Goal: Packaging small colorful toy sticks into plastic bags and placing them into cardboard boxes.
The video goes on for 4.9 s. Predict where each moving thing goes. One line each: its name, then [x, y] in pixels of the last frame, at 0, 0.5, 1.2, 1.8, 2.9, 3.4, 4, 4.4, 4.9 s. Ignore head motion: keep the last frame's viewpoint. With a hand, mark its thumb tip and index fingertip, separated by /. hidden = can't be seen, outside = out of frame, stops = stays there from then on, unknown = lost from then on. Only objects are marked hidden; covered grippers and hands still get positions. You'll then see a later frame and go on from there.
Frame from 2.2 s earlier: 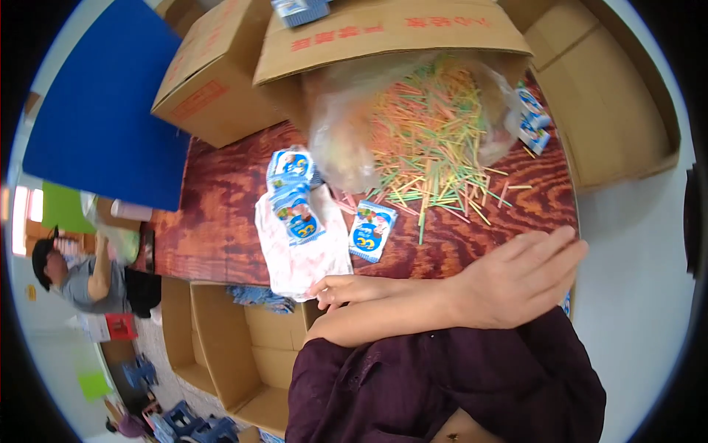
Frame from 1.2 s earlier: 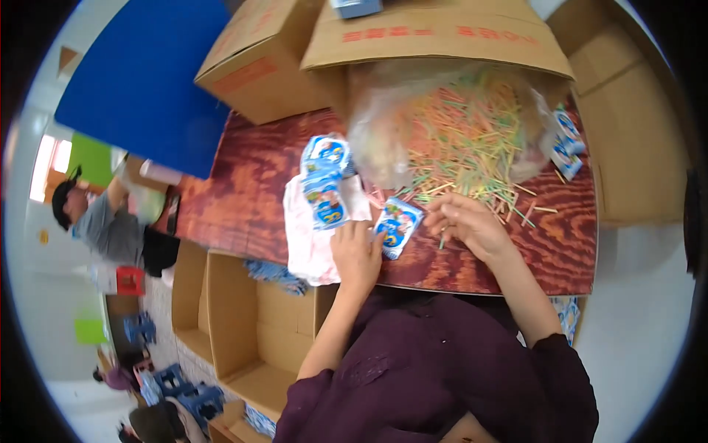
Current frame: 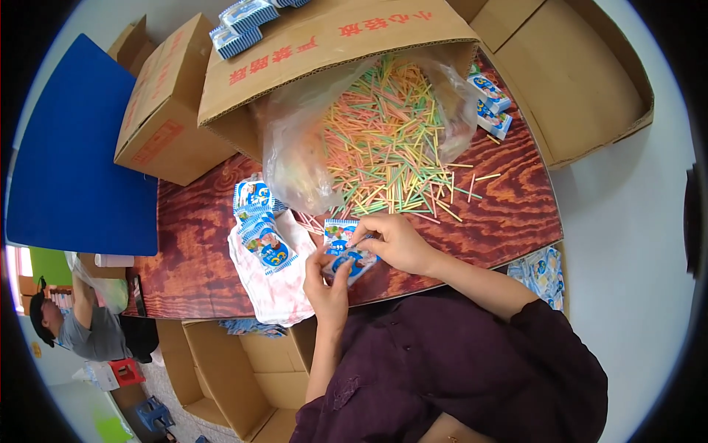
blue and white printed plastic bag: [350, 259] [359, 257] [347, 257] [339, 254] [335, 213] [337, 222] [331, 241] [340, 250] [348, 254]
bunch of colorful toy sticks: hidden hidden hidden [406, 143] [396, 225] [406, 158] [415, 232] [419, 240] [439, 190]
left hand: [346, 263]/[339, 260] [346, 262]/[346, 261] [334, 263]/[335, 258] [330, 257]/[331, 252] [326, 225]/[332, 218] [330, 232]/[333, 229] [325, 248]/[329, 244] [330, 255]/[333, 252] [338, 261]/[340, 253]
right hand: [360, 246]/[360, 240] [391, 208]/[391, 192] [416, 162]/[415, 151] [394, 143]/[398, 152] [378, 226]/[382, 225] [389, 155]/[387, 164] [394, 237]/[401, 238] [398, 244]/[399, 243] [418, 198]/[418, 201]

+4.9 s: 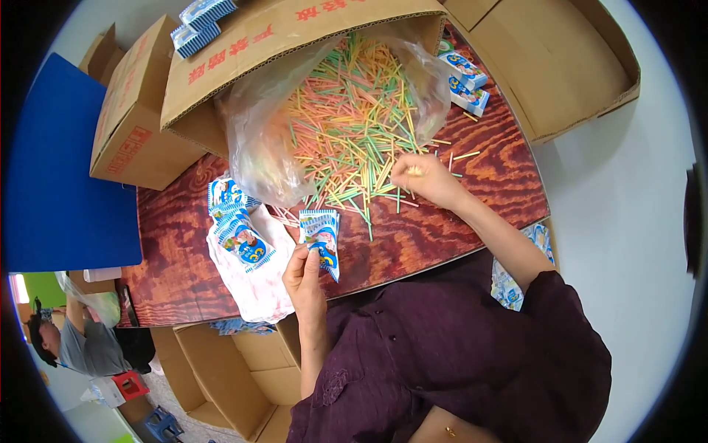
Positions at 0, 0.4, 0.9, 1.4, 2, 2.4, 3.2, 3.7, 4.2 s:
blue and white printed plastic bag: [323, 246] [326, 249] [324, 250] [322, 255] [360, 253] [362, 250] [355, 248] [328, 266] [242, 247]
bunch of colorful toy sticks: [414, 173] [394, 193] [384, 202] [391, 226] [381, 185] [367, 206] hidden hidden hidden
left hand: [315, 253]/[317, 245] [317, 254]/[320, 247] [316, 254]/[317, 248] [312, 259]/[315, 253] [344, 259]/[346, 254] [348, 255]/[350, 249] [337, 254]/[340, 245] [332, 266]/[329, 250] [243, 243]/[231, 239]
right hand: [392, 183]/[393, 186] [391, 195]/[388, 190] [366, 204]/[365, 207] [374, 231]/[373, 222] [371, 165]/[362, 176] [351, 167]/[333, 180] [348, 266]/[328, 201] [356, 262]/[322, 248] [343, 270]/[330, 260]

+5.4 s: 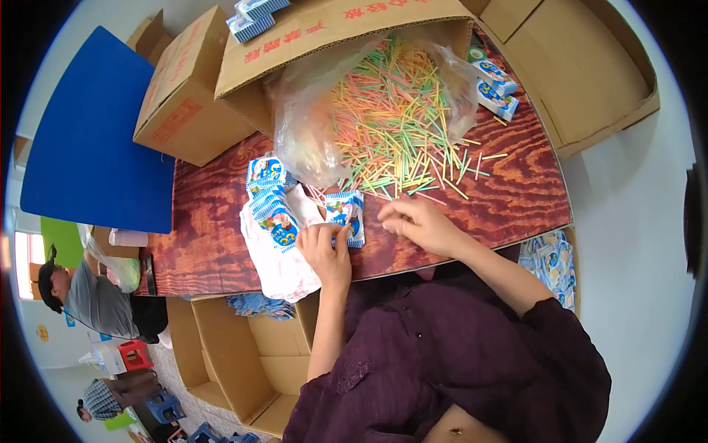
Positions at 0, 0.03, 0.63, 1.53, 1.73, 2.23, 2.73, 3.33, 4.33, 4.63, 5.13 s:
blue and white printed plastic bag: [345, 218] [345, 218] [358, 225] [361, 236] [361, 232] [356, 238] [356, 239] [405, 252] [352, 217] [372, 213] [387, 188]
bunch of colorful toy sticks: hidden hidden hidden hidden hidden hidden hidden [419, 144] [412, 146] [418, 128] [409, 161]
left hand: [349, 229]/[342, 233] [350, 231]/[343, 234] [357, 236]/[344, 224] [353, 242]/[350, 246] [350, 239]/[347, 239] [347, 241]/[346, 241] [346, 244]/[346, 241] [393, 249]/[397, 246] [351, 224]/[353, 219] [370, 219]/[373, 212] [383, 200]/[390, 196]
right hand: [386, 225]/[383, 219] [385, 220]/[381, 215] [375, 215]/[368, 203] [389, 183]/[398, 182] [399, 165]/[416, 149] [386, 170]/[403, 139] [382, 165]/[394, 154] [411, 127]/[407, 131] [401, 131]/[403, 144] [406, 114]/[401, 127] [401, 142]/[394, 153]

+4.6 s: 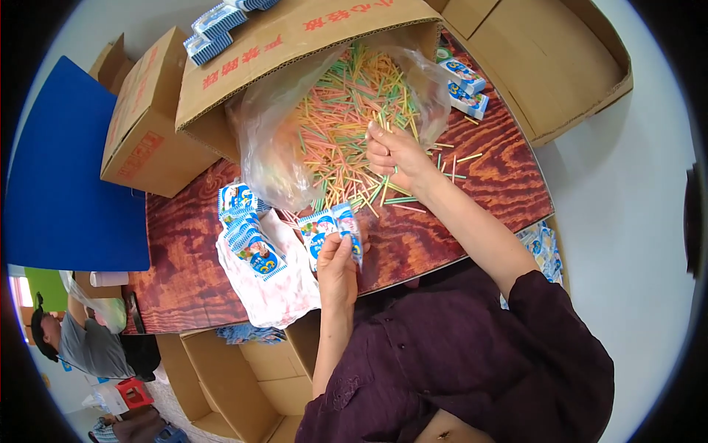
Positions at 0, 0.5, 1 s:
blue and white printed plastic bag: [348, 231] [361, 204] [351, 241]
bunch of colorful toy sticks: [386, 137] [380, 173] [385, 187]
left hand: [348, 237]/[350, 230] [358, 216]/[365, 211] [349, 248]/[352, 242]
right hand: [373, 125]/[369, 139] [370, 155]/[364, 166] [365, 188]/[367, 198]

